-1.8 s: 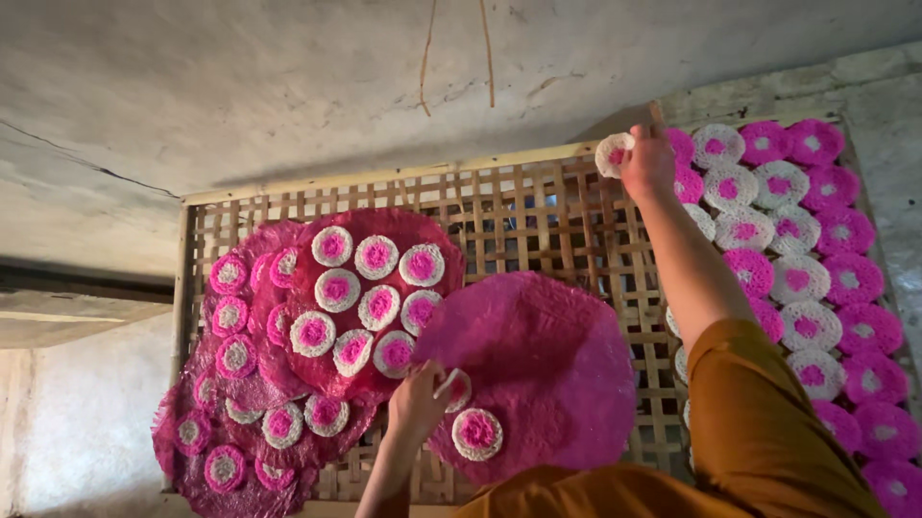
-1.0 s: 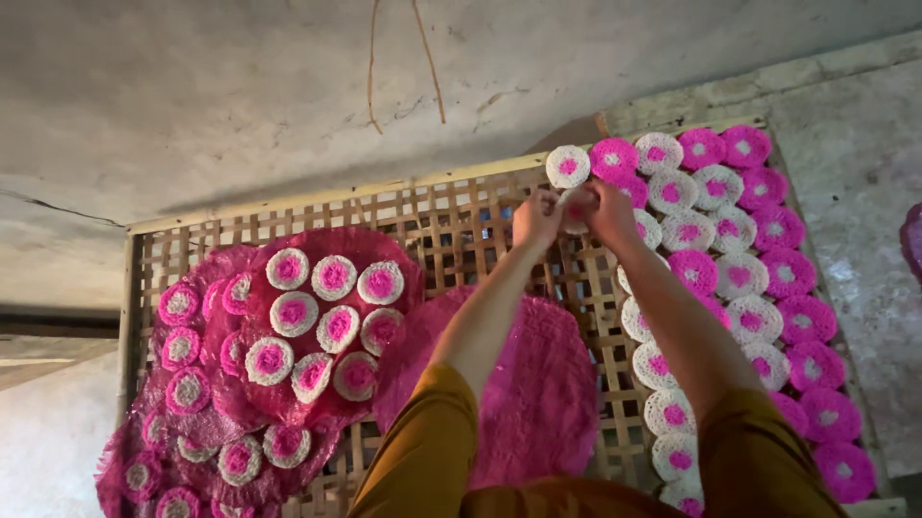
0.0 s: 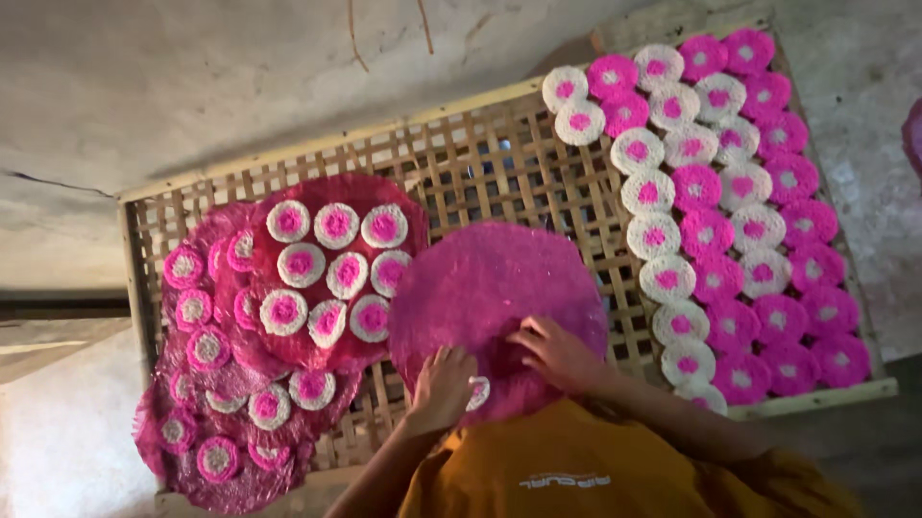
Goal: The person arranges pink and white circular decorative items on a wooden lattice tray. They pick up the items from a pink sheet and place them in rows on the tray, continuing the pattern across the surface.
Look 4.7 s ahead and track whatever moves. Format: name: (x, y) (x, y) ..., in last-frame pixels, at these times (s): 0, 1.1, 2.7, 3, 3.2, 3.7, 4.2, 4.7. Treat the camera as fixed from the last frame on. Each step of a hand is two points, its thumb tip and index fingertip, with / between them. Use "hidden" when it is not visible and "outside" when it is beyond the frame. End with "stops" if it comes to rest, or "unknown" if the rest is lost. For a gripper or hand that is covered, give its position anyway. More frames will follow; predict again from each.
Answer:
white disc with pink center: (474, 391) (598, 163) (581, 161) stops
round crimson plastic sheet: (339, 273) (339, 273) (339, 273) (339, 273) (354, 265) (329, 284) (334, 281) (423, 318)
white disc with pink center: (383, 226) (383, 226) (383, 226) (383, 226) (383, 226) (383, 226) (383, 226) (467, 270)
left hand: (479, 382)/(469, 367) (578, 167)/(579, 145) (483, 379)/(467, 358) (405, 363)/(386, 341) (401, 343)/(394, 327) (410, 342)/(399, 317) (410, 327)/(404, 318) (493, 367)/(487, 353)
right hand: (524, 361)/(510, 337) (604, 147)/(615, 118) unknown

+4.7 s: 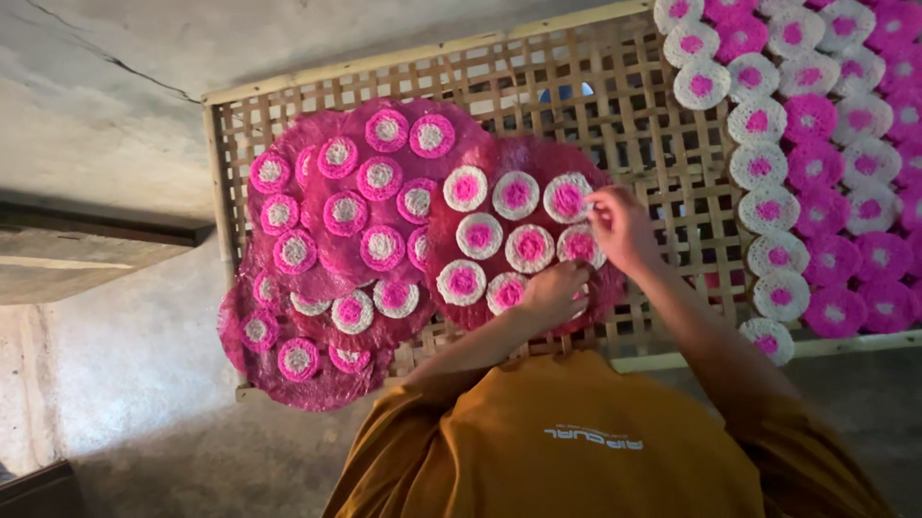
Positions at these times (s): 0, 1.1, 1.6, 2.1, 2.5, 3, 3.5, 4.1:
white disc with pink center: (568, 197) (680, 137) (712, 115) stops
white disc with pink center: (516, 194) (516, 194) (516, 194) (609, 197) (695, 171) (705, 153) stops
white disc with pink center: (581, 248) (581, 248) (581, 248) (581, 248) (581, 248) (599, 248) (646, 266) (702, 200)
left hand: (586, 295)/(579, 282) (673, 126)/(669, 115) (502, 207)/(487, 184) (618, 205)/(607, 185) (684, 161)/(684, 148) (599, 235)/(603, 214) (645, 234)/(640, 222) (692, 189)/(687, 172)
right hand: (586, 211)/(589, 201) (701, 124)/(709, 108) (602, 208)/(609, 191) (636, 193)/(614, 188) (717, 164)/(721, 151) (679, 211)/(692, 191) (667, 255)/(658, 246) (716, 194)/(726, 171)

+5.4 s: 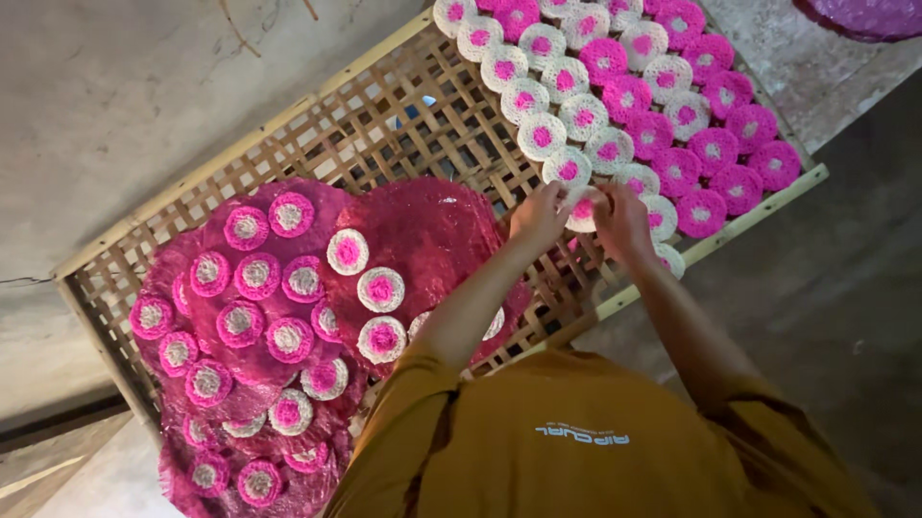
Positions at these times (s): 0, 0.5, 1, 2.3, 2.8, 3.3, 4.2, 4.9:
white disc with pink center: (582, 209) (598, 196) stops
white disc with pink center: (493, 322) (486, 326) (535, 319) (623, 220) stops
white disc with pink center: (424, 329) (424, 329) (424, 329) (424, 329) (452, 334) (621, 278) (609, 237) hidden
white disc with pink center: (347, 252) (347, 252) (347, 252) (347, 252) (347, 252) (347, 252) (347, 252) (377, 216)
white disc with pink center: (666, 262) (666, 262) (666, 262) (679, 240) (697, 238) (688, 255) stops
left hand: (571, 208)/(564, 194) (497, 328)/(482, 297) (547, 325)/(535, 311) (558, 250)/(551, 241) (459, 329)/(441, 322) (618, 282)/(597, 250) (388, 280)/(362, 269) (374, 278)/(339, 263)
right hand: (594, 202)/(598, 185) (554, 283)/(555, 262) (554, 314)/(544, 318) (678, 244)/(687, 232) (672, 246)/(680, 226) (626, 270)/(613, 259) (600, 262)/(606, 235) (373, 211)/(372, 211)

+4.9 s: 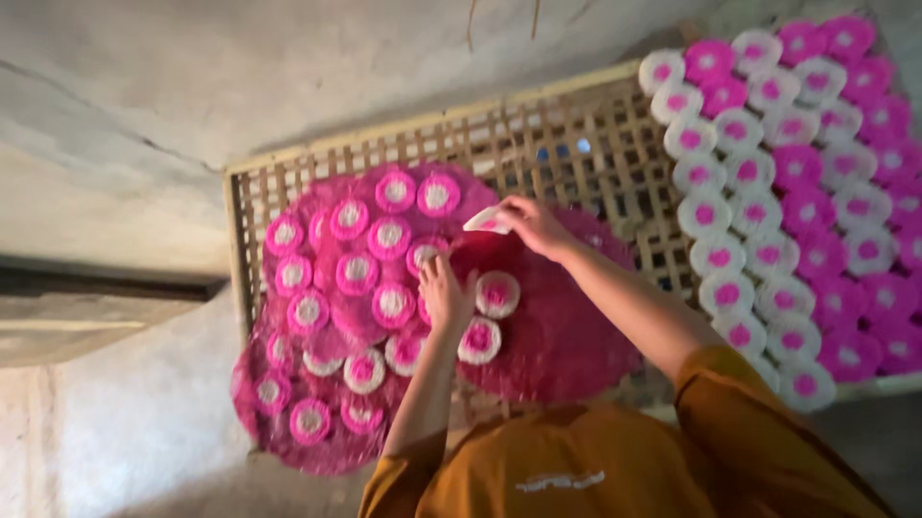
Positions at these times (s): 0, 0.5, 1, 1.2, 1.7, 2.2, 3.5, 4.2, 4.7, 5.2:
round crimson plastic sheet: (545, 305) (545, 305) (545, 305) (545, 305) (545, 305) (545, 305) (545, 269) outside outside hidden
white disc with pink center: (490, 220) (615, 91) (625, 71) (615, 72) stops
white disc with pink center: (496, 294) (496, 294) (488, 259) (513, 251) (632, 118) (626, 104) stops
white disc with pink center: (477, 340) (477, 340) (477, 340) (477, 340) (477, 340) (470, 302) (635, 137) stops
round pink plastic sheet: (403, 252) (403, 252) (403, 252) (403, 252) (403, 252) (403, 252) (403, 252) (403, 252) (403, 252) (395, 227)
left hand: (472, 272)/(449, 247) (449, 210)/(429, 200) (488, 252)/(476, 249) (523, 249)/(516, 244) (519, 264)/(503, 240) (468, 313)/(454, 286) (463, 307)/(449, 299) (536, 321)/(531, 309) (595, 335)/(579, 323) (466, 296)/(441, 279)
right hand: (499, 213)/(496, 213) (627, 87)/(630, 74) (621, 84)/(630, 55) (565, 203)/(557, 221) (631, 118)/(636, 95) (608, 162)/(600, 146) (514, 278)/(516, 261) outside outside outside

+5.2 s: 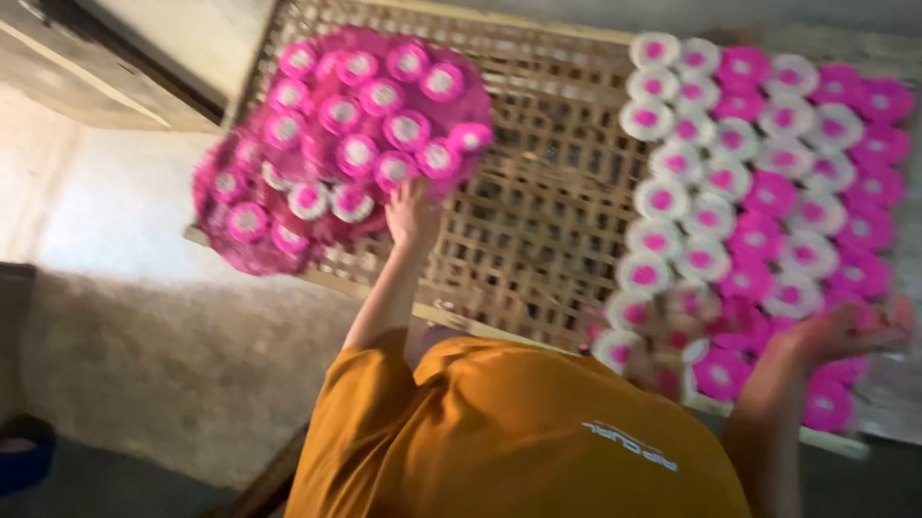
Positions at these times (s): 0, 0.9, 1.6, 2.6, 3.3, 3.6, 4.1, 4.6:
round pink plastic sheet: (401, 115) (423, 174) (463, 159) stops
pink disc with white center: (470, 140) (569, 149) (641, 139) (659, 129) stops
pink disc with white center: (442, 81) (442, 81) (483, 124) (638, 165) (651, 164) stops
pink disc with white center: (408, 62) (408, 62) (408, 62) (408, 62) (455, 86) (590, 171) (643, 200) (647, 198)
pink disc with white center: (436, 157) (436, 157) (436, 157) (436, 157) (436, 157) (436, 157) (436, 157) (520, 186)
left hand: (440, 204)/(424, 180) (463, 226)/(465, 234) (477, 127)/(471, 105) (627, 163)/(632, 150) (469, 106)/(461, 96) (583, 171)/(588, 148) (633, 207)/(640, 183) (524, 212)/(523, 198)
right hand: (898, 304)/outside (581, 153)/(593, 143) (646, 146)/(669, 125) (649, 173)/(665, 156) (522, 171)/(535, 160) (600, 185)/(598, 183) (652, 219)/(670, 197) (544, 235)/(546, 228)

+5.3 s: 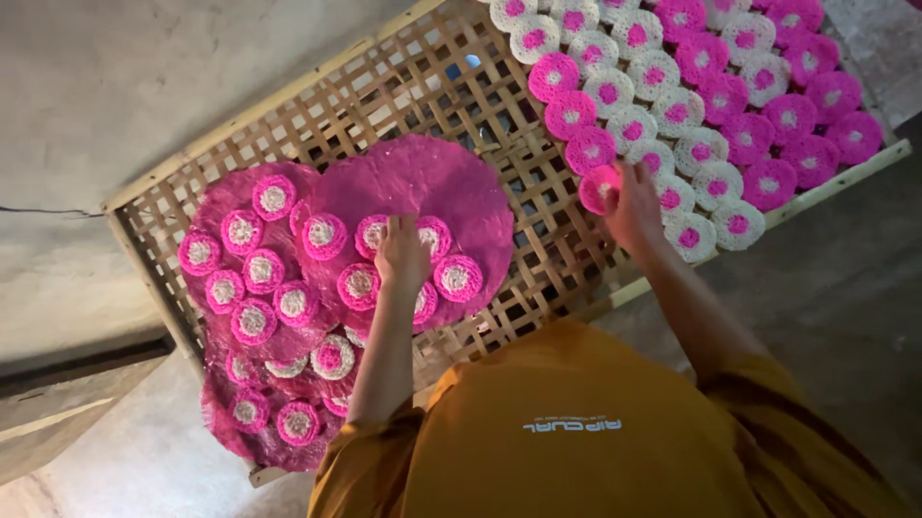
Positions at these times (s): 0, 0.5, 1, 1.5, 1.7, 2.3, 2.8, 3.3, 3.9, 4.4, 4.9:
pink disc with white center: (601, 189) (627, 176) stops
pink disc with white center: (429, 237) (578, 247) (653, 210) stops
pink disc with white center: (457, 278) (457, 278) (457, 278) (485, 267) (528, 280) (664, 245) stops
pink disc with white center: (323, 235) (323, 235) (323, 235) (323, 235) (323, 235) (323, 235) (347, 205) (437, 146) outside outside outside
pink disc with white center: (376, 236) (376, 236) (376, 236) (376, 236) (376, 236) (376, 236) (376, 236) (376, 236) (395, 237) (454, 103) (498, 18)
left hand: (430, 242)/(413, 214) (577, 254)/(561, 235) (637, 209)/(634, 193) (482, 271)/(466, 251) (536, 286)/(525, 265) (447, 247)/(437, 237) (366, 222)/(339, 201) (444, 190)/(416, 163) (387, 243)/(370, 239) (455, 108)/(443, 106) (480, 28)/(473, 19)
right hand: (610, 191)/(619, 161) (593, 236)/(569, 239) (658, 209)/(668, 189) (554, 283)/(551, 268) (547, 280)/(530, 273) (668, 244)/(685, 222) (533, 231)/(544, 206) (445, 142)/(440, 141) outside (463, 104)/(449, 107) (506, 7)/outside

